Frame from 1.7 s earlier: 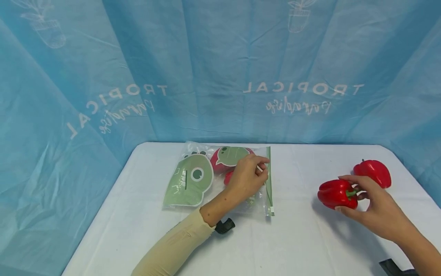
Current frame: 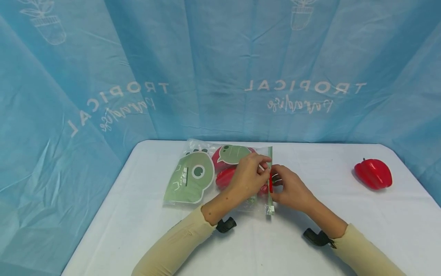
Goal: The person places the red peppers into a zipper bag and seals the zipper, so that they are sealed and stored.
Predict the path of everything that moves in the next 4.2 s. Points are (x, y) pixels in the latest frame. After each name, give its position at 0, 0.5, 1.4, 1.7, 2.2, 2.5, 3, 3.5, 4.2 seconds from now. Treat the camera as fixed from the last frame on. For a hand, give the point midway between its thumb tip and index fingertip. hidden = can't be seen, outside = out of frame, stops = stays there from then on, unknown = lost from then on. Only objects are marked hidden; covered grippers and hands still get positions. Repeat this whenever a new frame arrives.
right hand: (262, 183) (253, 180) (260, 181) (270, 181) (296, 179) (312, 170) (340, 160) (355, 168) (365, 173)

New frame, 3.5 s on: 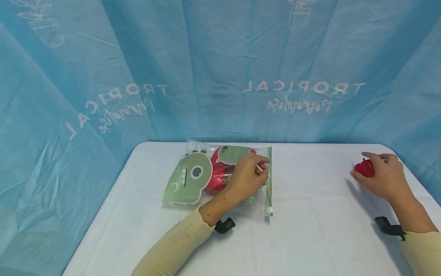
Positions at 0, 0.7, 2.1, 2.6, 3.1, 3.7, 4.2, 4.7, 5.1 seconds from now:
red bell pepper: (370, 171) (372, 171) (324, 175) (300, 177) (282, 182) (270, 182) (261, 182) hidden hidden
right hand: (355, 168) (365, 173) (318, 173) (299, 178) (279, 182) (264, 182) (256, 178) (251, 178) (252, 179)

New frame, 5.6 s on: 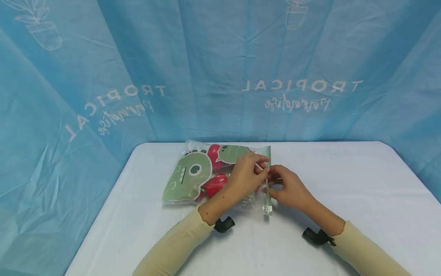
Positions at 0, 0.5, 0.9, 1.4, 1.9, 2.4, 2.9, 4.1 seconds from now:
clear zipper bag with green dinosaur print: (218, 175) (218, 175) (218, 175) (219, 174) (220, 174) (222, 175) (222, 175) (230, 174)
left hand: (263, 165) (263, 165) (264, 165) (274, 186) (268, 210) (259, 198) (260, 202) (261, 205)
right hand: (260, 181) (266, 200) (262, 203) (264, 194) (264, 196) (264, 202) (265, 205) (270, 150)

